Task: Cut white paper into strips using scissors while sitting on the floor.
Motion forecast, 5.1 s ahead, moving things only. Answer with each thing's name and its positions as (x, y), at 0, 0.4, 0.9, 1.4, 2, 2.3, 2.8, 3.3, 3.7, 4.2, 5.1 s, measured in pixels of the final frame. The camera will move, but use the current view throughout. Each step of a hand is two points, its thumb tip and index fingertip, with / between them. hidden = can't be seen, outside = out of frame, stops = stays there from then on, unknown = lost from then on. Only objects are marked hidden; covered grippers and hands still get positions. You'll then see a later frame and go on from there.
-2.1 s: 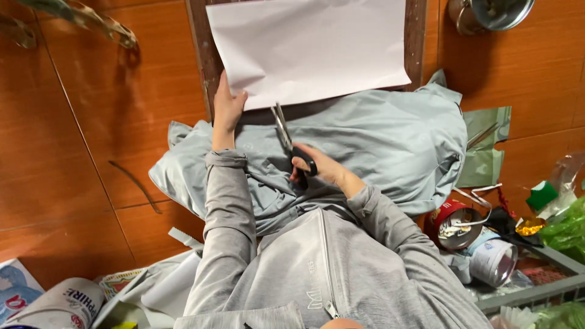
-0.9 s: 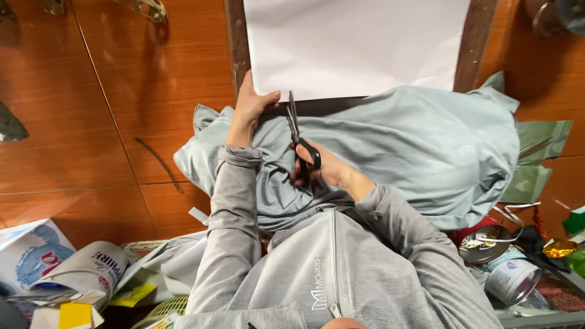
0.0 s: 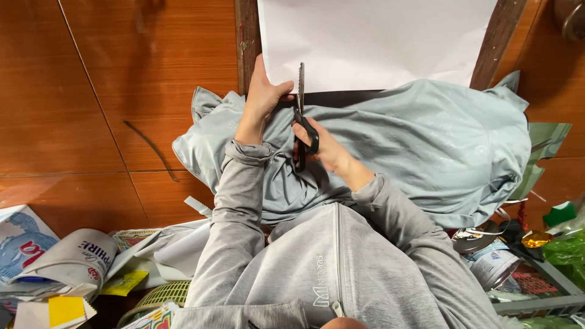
black-handled pinking shears: (300, 117) (299, 118) (298, 100) (297, 85) (296, 61) (297, 57) (295, 40) (296, 20) (296, 2) (319, 98) (324, 131)
large white paper sheet: (370, 38) (371, 35) (376, 28) (374, 26) (375, 22) (373, 23) (374, 23) (376, 23) (384, 20) (397, 37) (383, 32)
white zigzag-edged paper strip: hidden hidden hidden hidden hidden hidden hidden hidden (269, 28) (205, 32) (187, 42)
left hand: (292, 83)/(278, 53) (291, 82)/(276, 53) (291, 82)/(279, 55) (283, 72)/(268, 32) (288, 73)/(271, 36) (288, 69)/(271, 34) (279, 72)/(264, 28) (286, 75)/(268, 31) (286, 73)/(264, 31) (221, 61)/(177, 33) (306, 78)/(299, 57)
right hand: (295, 126)/(291, 130) (291, 134)/(291, 129) (289, 111)/(285, 113) (290, 92)/(289, 102) (282, 71)/(281, 74) (285, 67)/(292, 56) (283, 60)/(299, 20) (285, 35)/outside (278, 21)/outside (315, 114)/(324, 76) (328, 138)/(325, 114)

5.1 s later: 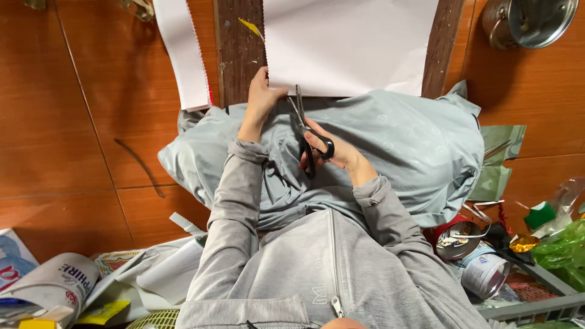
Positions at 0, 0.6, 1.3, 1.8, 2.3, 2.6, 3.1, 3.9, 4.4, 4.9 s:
black-handled pinking shears: (304, 131) (301, 121) (298, 108) (300, 92) (298, 76) (303, 55) (309, 35) (305, 22) (301, 41) (297, 35)
large white paper sheet: (347, 42) (349, 47) (350, 42) (352, 46) (356, 45) (356, 40) (364, 43) (366, 46) (370, 30) (370, 30)
white zigzag-edged paper strip: hidden hidden hidden hidden hidden hidden (288, 40) (287, 32) (214, 48) (197, 44)
left hand: (287, 89)/(280, 71) (294, 90)/(282, 75) (289, 79)/(266, 52) (289, 81)/(268, 50) (287, 88)/(266, 52) (288, 88)/(269, 51) (292, 85)/(273, 48) (290, 79)/(274, 44) (231, 63)/(193, 47) (216, 52)/(176, 48)
right hand: (308, 134)/(306, 118) (295, 131)/(300, 108) (286, 119)/(298, 92) (286, 103)/(299, 74) (282, 92)/(302, 62) (295, 74)/(298, 50) (300, 54)/(305, 31) (289, 33)/(313, 1) (300, 84)/(302, 45) (463, 217)/(457, 211)

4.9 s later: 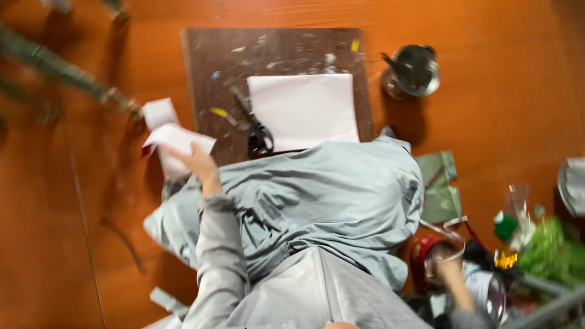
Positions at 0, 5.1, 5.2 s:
white zigzag-edged paper strip: (178, 139) (184, 105) (192, 101)
left hand: (193, 143)/(161, 144) (209, 128)/(184, 114) (212, 128)/(190, 112)

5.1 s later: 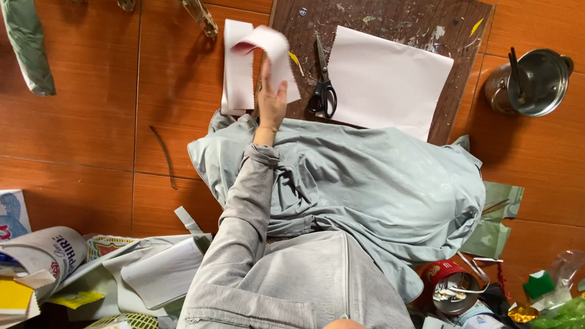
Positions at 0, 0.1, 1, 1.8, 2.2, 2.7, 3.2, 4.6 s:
black-handled pinking shears: (323, 80) (323, 80) (323, 80) (336, 113) (341, 147) (305, 172) (308, 150) (308, 132)
large white paper sheet: (388, 83) (388, 83) (388, 83) (388, 83) (386, 90) (357, 89) (356, 92) (351, 94)
white zigzag-edged paper strip: (274, 50) (285, 49) (244, 69) stops
left hand: (285, 81)/(267, 58) (289, 83)/(273, 57) (295, 93)/(292, 82) (305, 113)/(307, 112) (322, 113)/(319, 109) (297, 118)/(293, 109) (301, 123)/(297, 110) (297, 118)/(294, 108)

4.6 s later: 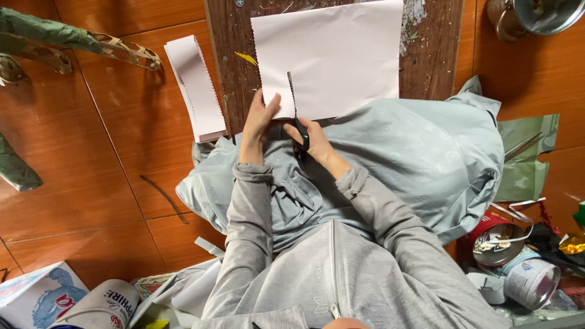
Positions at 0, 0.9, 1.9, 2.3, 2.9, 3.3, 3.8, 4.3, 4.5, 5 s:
black-handled pinking shears: (296, 117) (293, 88) (289, 52) (288, 37) (319, 143) (325, 162) (316, 162) (311, 140) (310, 142) (309, 126)
large white paper sheet: (328, 61) (333, 63) (341, 60) (345, 53) (345, 57) (340, 58) (331, 66) (329, 66) (328, 70) (327, 64)
white zigzag-edged paper strip: hidden hidden (274, 67) (271, 62) (198, 82) stops
left hand: (282, 101)/(276, 90) (286, 112)/(272, 85) (286, 110)/(269, 85) (287, 104)/(269, 78) (263, 92)/(251, 83) (302, 101)/(292, 95) (298, 107)/(287, 93) stops
right hand: (286, 126)/(287, 129) (283, 103)/(292, 74) (275, 70)/(294, 41) (276, 57)/(291, 22) (315, 157)/(320, 130) (321, 178)/(322, 146) (319, 167)/(316, 149) (305, 149)/(309, 127) (301, 154)/(308, 126) (298, 141)/(304, 114)

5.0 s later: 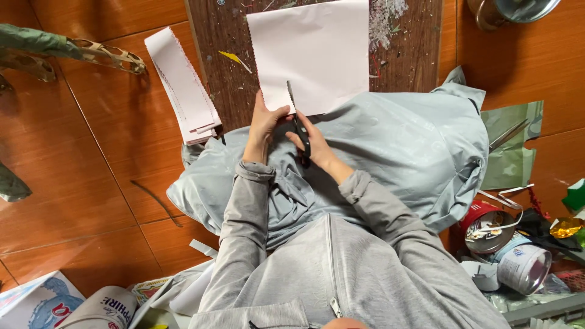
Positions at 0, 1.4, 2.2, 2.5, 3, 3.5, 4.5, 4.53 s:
black-handled pinking shears: (297, 122) (293, 91) (295, 74) (295, 69) (294, 49) (288, 40) (326, 152) (326, 152)
large white paper sheet: (310, 58) (311, 58) (315, 53) (316, 51) (323, 48) (330, 51) (327, 64) (327, 63)
white zigzag-edged paper strip: hidden hidden hidden hidden (279, 64) (275, 61) (174, 92) (174, 92)
left hand: (288, 106)/(274, 88) (281, 101)/(260, 72) (284, 101)/(267, 73) (284, 100)/(264, 71) (285, 97)/(266, 68) (284, 98)/(265, 69) (289, 92)/(282, 95) (289, 90)/(281, 94)
right hand: (287, 136)/(293, 110) (288, 106)/(289, 81) (283, 90)/(293, 59) (288, 85)/(292, 58) (283, 67)/(293, 38) (274, 57)/(290, 24) (322, 163)/(323, 136) (322, 165)/(323, 136)

